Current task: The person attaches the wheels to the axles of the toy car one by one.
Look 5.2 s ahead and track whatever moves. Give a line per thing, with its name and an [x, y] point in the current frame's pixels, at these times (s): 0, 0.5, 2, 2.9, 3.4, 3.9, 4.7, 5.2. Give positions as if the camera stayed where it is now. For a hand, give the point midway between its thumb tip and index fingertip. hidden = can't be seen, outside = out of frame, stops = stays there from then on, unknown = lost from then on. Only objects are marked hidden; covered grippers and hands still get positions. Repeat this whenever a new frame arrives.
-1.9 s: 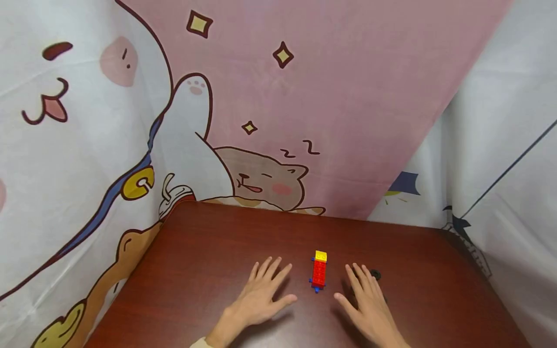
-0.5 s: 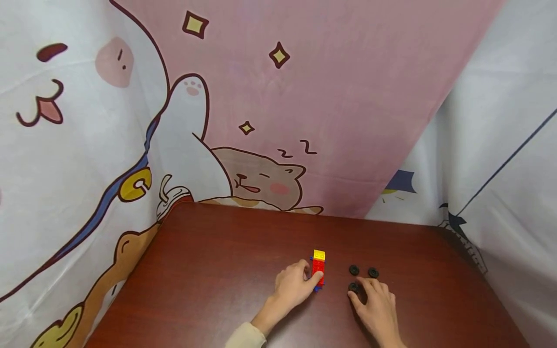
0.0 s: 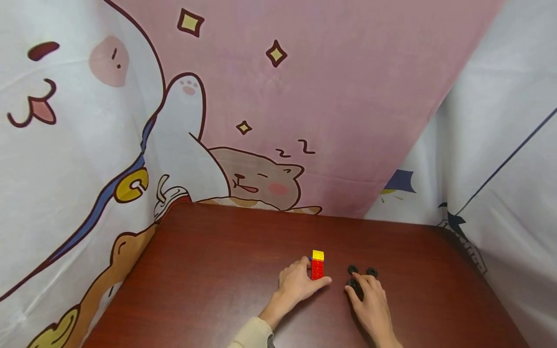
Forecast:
red, yellow and blue toy car: [318, 268] [309, 260] [305, 244] stops
black toy wheel: [352, 284] [335, 280] [323, 259] [316, 256] [313, 257] stops
left hand: [326, 276] [313, 266] [312, 248] [311, 249] [312, 250] [313, 251] [313, 253] [315, 255]
right hand: [355, 283] [335, 279] [328, 252] [320, 255] [317, 257] stops

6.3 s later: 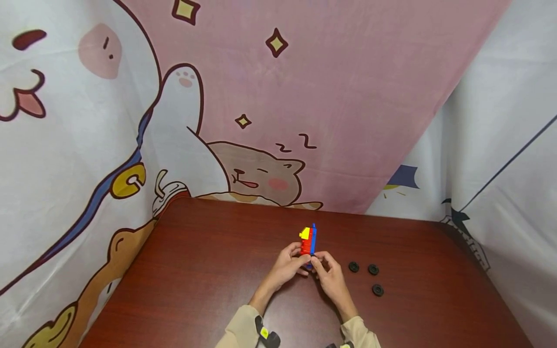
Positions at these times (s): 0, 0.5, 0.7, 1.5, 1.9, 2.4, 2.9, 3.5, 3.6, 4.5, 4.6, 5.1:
red, yellow and blue toy car: [309, 245] [306, 244] [308, 247] [313, 260] stops
black toy wheel: [313, 259] [312, 257] [313, 259] [317, 274] stops
black toy wheel: [378, 290] [378, 290] [378, 290] [378, 290] [378, 290] [378, 290] [378, 290] [370, 287] [360, 285] [335, 263] [333, 260] [329, 254]
right hand: [318, 259] [321, 255] [323, 254] [321, 256] [322, 256] [364, 270] [388, 284] [370, 284] [362, 283] [337, 261] [336, 258] [333, 251]

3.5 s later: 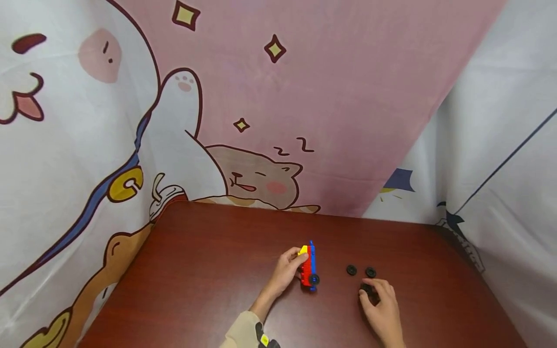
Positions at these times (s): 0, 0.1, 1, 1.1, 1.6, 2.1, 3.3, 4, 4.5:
black toy wheel: [367, 289] [358, 287] [333, 265] [331, 262] [327, 256] [321, 255] [317, 253] [313, 256] [313, 255]
right hand: [368, 287] [360, 285] [335, 263] [334, 261] [331, 254] [325, 254] [322, 254] stops

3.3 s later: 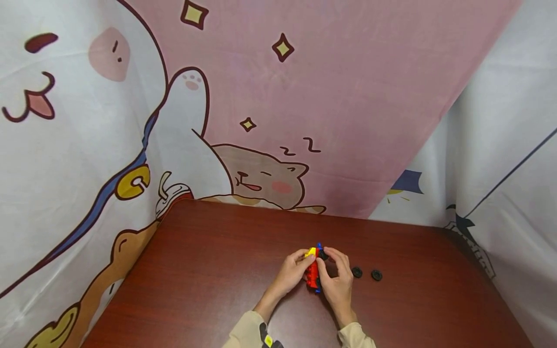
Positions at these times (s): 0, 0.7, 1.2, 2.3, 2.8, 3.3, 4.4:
red, yellow and blue toy car: [314, 269] [309, 272] [310, 272] [307, 276] [307, 276] [308, 274] [309, 259]
black toy wheel: [319, 282] [312, 286] [315, 285] [311, 290] [310, 290] [311, 288] [316, 273]
black toy wheel: [323, 254] [318, 258] [318, 256] hidden hidden hidden [313, 246]
left hand: [321, 257] [321, 257] [320, 258] [318, 260] [318, 260] [317, 261] [313, 247]
right hand: [328, 256] [324, 258] [324, 257] [320, 256] [321, 256] [322, 255] [315, 268]

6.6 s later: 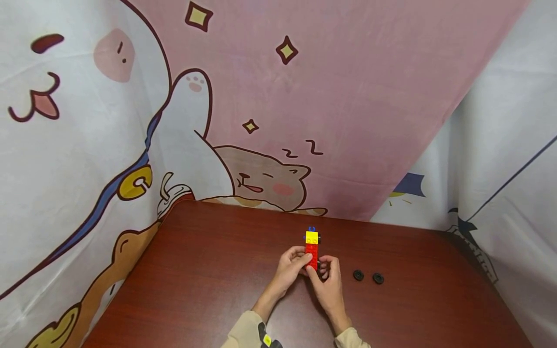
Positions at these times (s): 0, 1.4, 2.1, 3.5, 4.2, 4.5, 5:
red, yellow and blue toy car: [312, 250] [323, 248] [318, 246] stops
black toy wheel: [319, 265] hidden hidden [308, 254] stops
black toy wheel: [319, 240] [318, 232] [311, 233] stops
black toy wheel: [358, 276] [358, 276] [358, 276] [358, 276] [343, 263] [333, 260] [320, 259]
right hand: [321, 263] [328, 258] [326, 257] [362, 273] [349, 263] [339, 262] [327, 261]

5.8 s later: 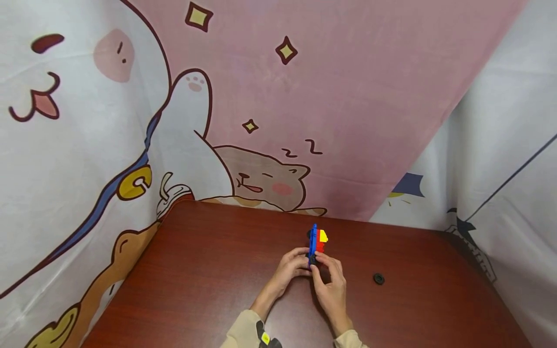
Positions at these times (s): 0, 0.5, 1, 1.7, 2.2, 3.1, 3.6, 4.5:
red, yellow and blue toy car: [318, 246] [320, 247] [319, 247] [318, 249] [319, 250] [320, 251] [321, 254] [317, 261]
black toy wheel: [309, 235] [312, 235] [312, 236] [310, 237] [311, 237] [312, 237] [312, 239] [309, 246]
black toy wheel: [313, 260] [314, 260] [314, 260] [311, 263] [313, 265] [313, 267] [316, 269] [312, 275]
right hand: [320, 263] [322, 262] [323, 262] [327, 259] [327, 259] [329, 259] [333, 258] [328, 263]

